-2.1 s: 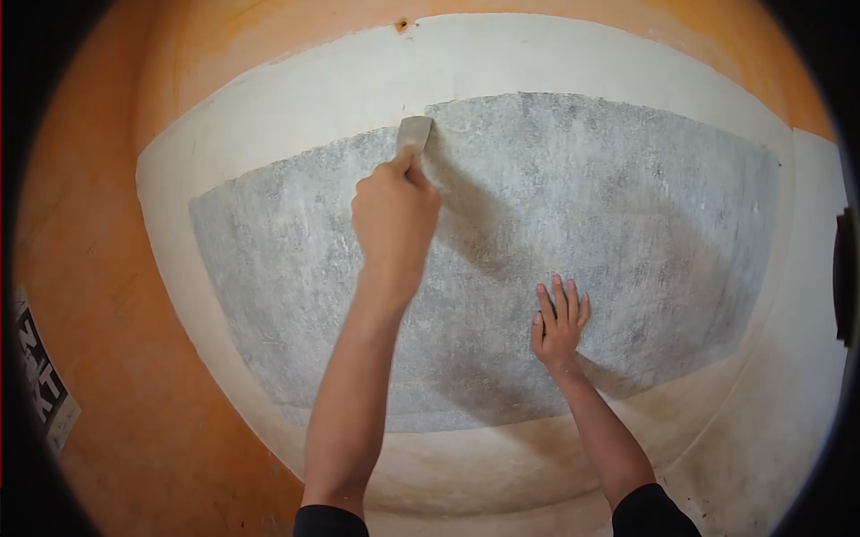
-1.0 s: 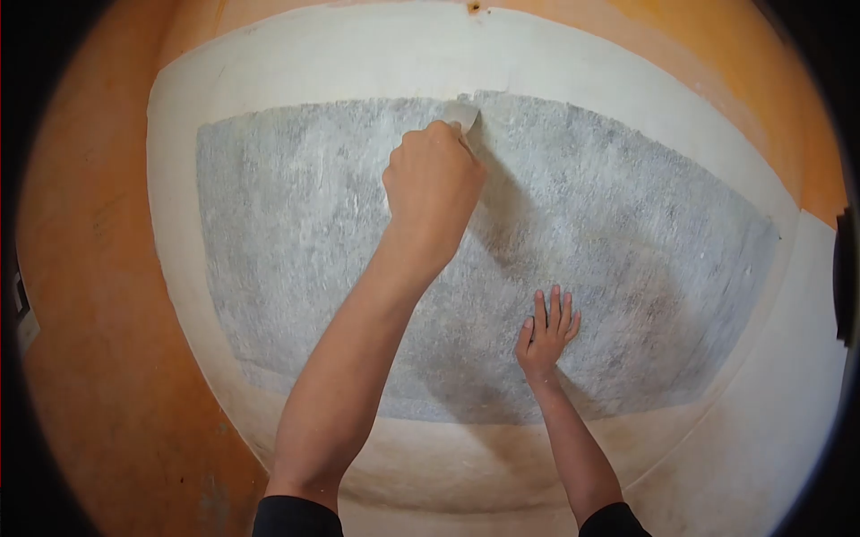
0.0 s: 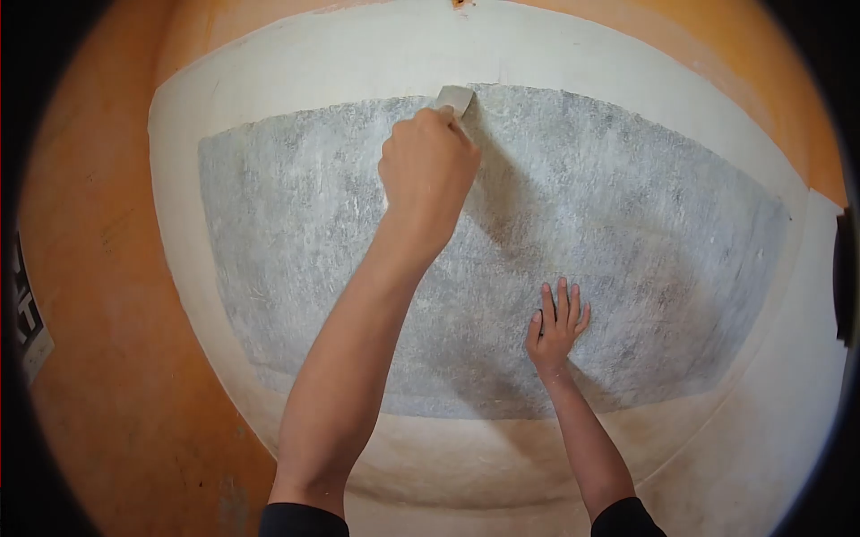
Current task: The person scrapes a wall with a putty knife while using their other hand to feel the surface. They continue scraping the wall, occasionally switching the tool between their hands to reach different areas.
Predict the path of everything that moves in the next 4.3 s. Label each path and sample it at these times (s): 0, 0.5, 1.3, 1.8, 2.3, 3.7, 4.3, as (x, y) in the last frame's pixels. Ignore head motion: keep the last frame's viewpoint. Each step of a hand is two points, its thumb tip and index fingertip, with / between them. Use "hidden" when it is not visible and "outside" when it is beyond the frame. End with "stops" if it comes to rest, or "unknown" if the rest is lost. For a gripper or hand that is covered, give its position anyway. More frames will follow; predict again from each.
metal putty knife with green handle: (447, 113) (450, 113) (455, 115) (460, 116) (452, 117) (482, 119) (456, 125)
left hand: (455, 125)/(453, 118) (455, 127)/(453, 122) (458, 134)/(457, 127) (464, 138)/(461, 136) (453, 132)/(448, 122) (492, 146)/(485, 133) (461, 144)/(456, 130)

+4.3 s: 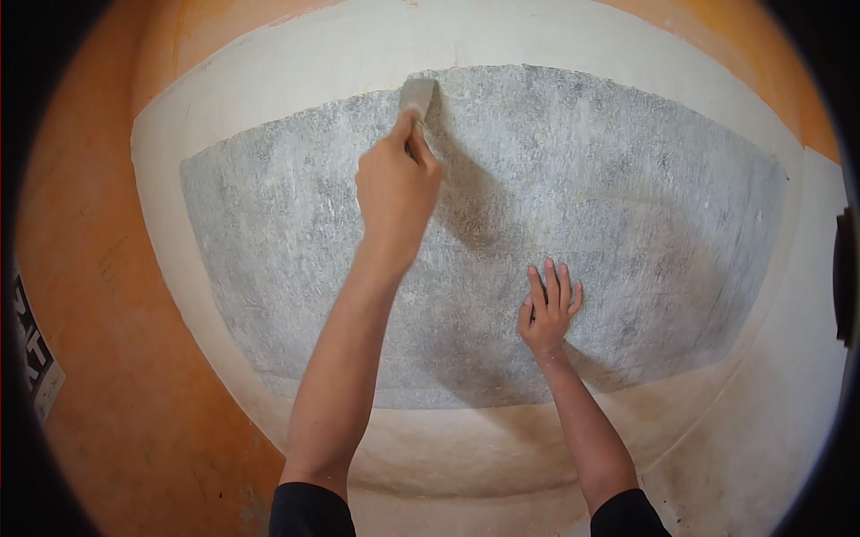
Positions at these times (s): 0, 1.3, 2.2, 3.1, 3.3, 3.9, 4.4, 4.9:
metal putty knife with green handle: (411, 114) (389, 120) (366, 126) (364, 129) (363, 120) (355, 126) (365, 115) (364, 116)
left hand: (417, 133)/(413, 120) (391, 135)/(388, 127) (370, 139)/(366, 131) (366, 141)/(364, 135) (363, 139)/(362, 131) (354, 143)/(358, 136) (362, 130)/(361, 121) (361, 131)/(365, 124)

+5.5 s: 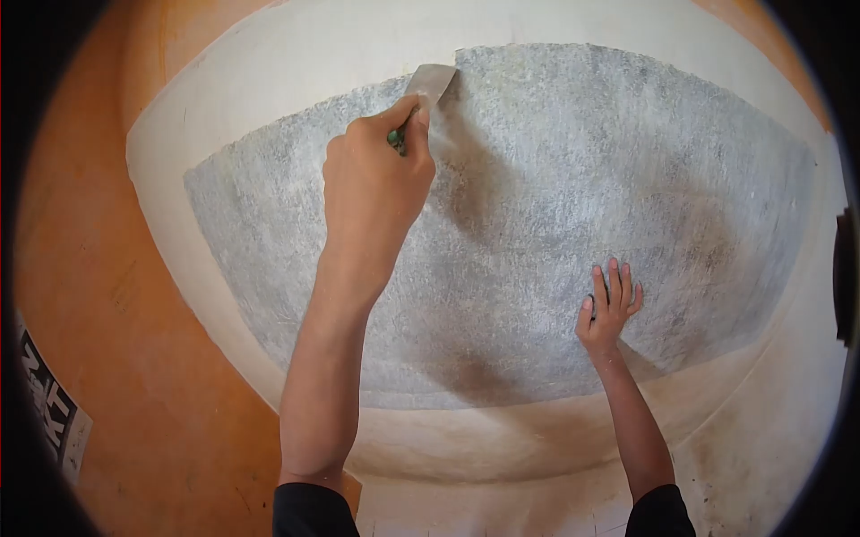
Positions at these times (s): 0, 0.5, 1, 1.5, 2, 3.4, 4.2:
metal putty knife with green handle: (419, 101) (424, 87) (425, 101) (424, 96) (427, 95) (429, 102) (436, 119)
left hand: (417, 122)/(410, 114) (430, 101)/(417, 94) (423, 120)/(415, 114) (421, 115)/(415, 108) (425, 113)/(415, 105) (435, 110)/(422, 104) (440, 131)/(432, 123)

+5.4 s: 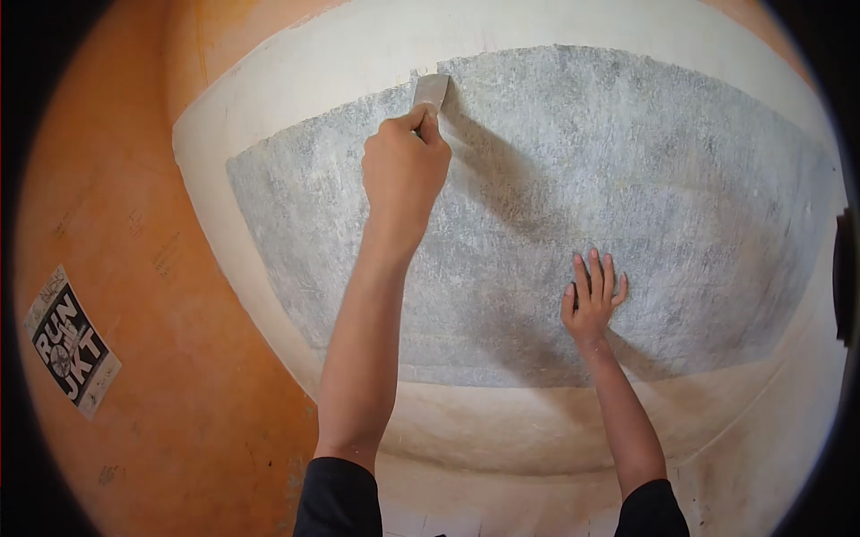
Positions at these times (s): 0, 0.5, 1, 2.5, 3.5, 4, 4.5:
metal putty knife with green handle: (426, 106) (427, 104) (425, 99) (438, 177) (430, 104) (422, 100) (418, 115)
left hand: (433, 125)/(425, 119) (437, 116)/(432, 111) (435, 118)/(427, 114) (441, 216)/(430, 185) (331, 326)/(312, 313) stops
right hand: (573, 285)/(576, 258) (573, 287)/(576, 259) (573, 287)/(577, 260) (516, 274)/(520, 248) (431, 134)/(439, 108) (427, 131)/(435, 111) (420, 140)/(429, 118)

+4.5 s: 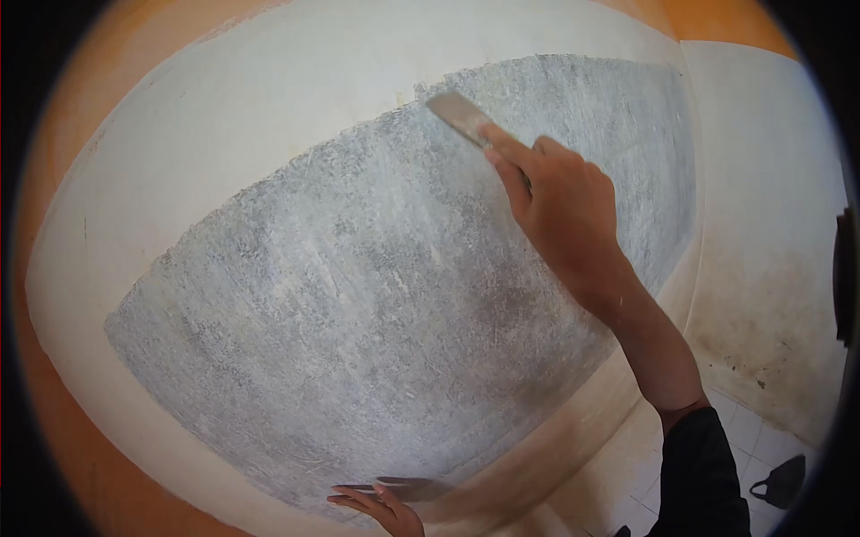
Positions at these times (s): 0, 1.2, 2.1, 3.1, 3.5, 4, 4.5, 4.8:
metal putty knife with green handle: (480, 132) (484, 123) (480, 105) (486, 106) (486, 118) (493, 125) (473, 129) (466, 124)
right hand: (500, 162)/(492, 134) (504, 142)/(490, 122) (514, 128)/(496, 109) (515, 128)/(497, 108) (513, 134)/(496, 118) (513, 139)/(503, 127) (483, 159)/(480, 131) (474, 161)/(474, 140)

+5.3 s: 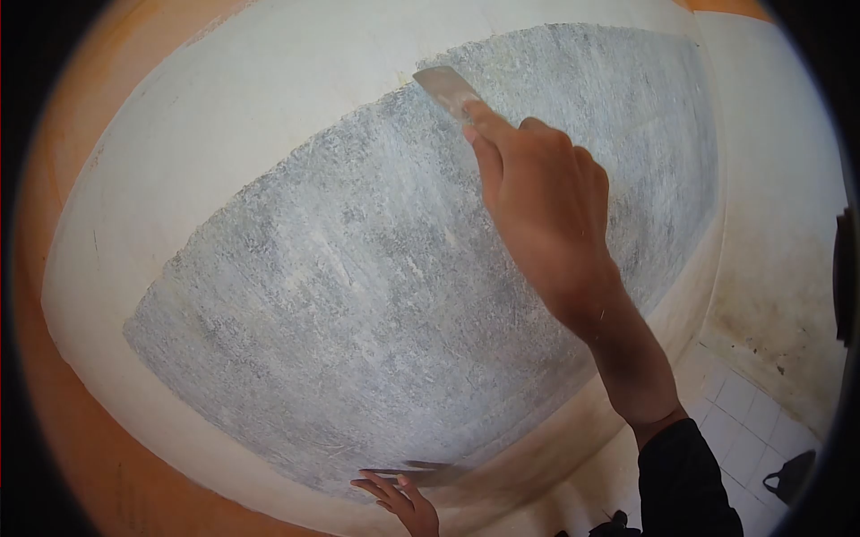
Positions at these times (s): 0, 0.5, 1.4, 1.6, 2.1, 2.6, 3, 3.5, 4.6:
metal putty knife with green handle: (466, 106) (478, 98) (478, 80) (474, 75) (501, 130) (465, 63) (491, 111) (485, 112) (526, 65)
right hand: (478, 132)/(482, 116) (500, 120)/(500, 108) (498, 112)/(490, 99) (488, 111)/(487, 90) (513, 160)/(518, 143) (483, 110)/(486, 95) (515, 158)/(506, 125) (493, 146)/(493, 129) (541, 106)/(535, 93)

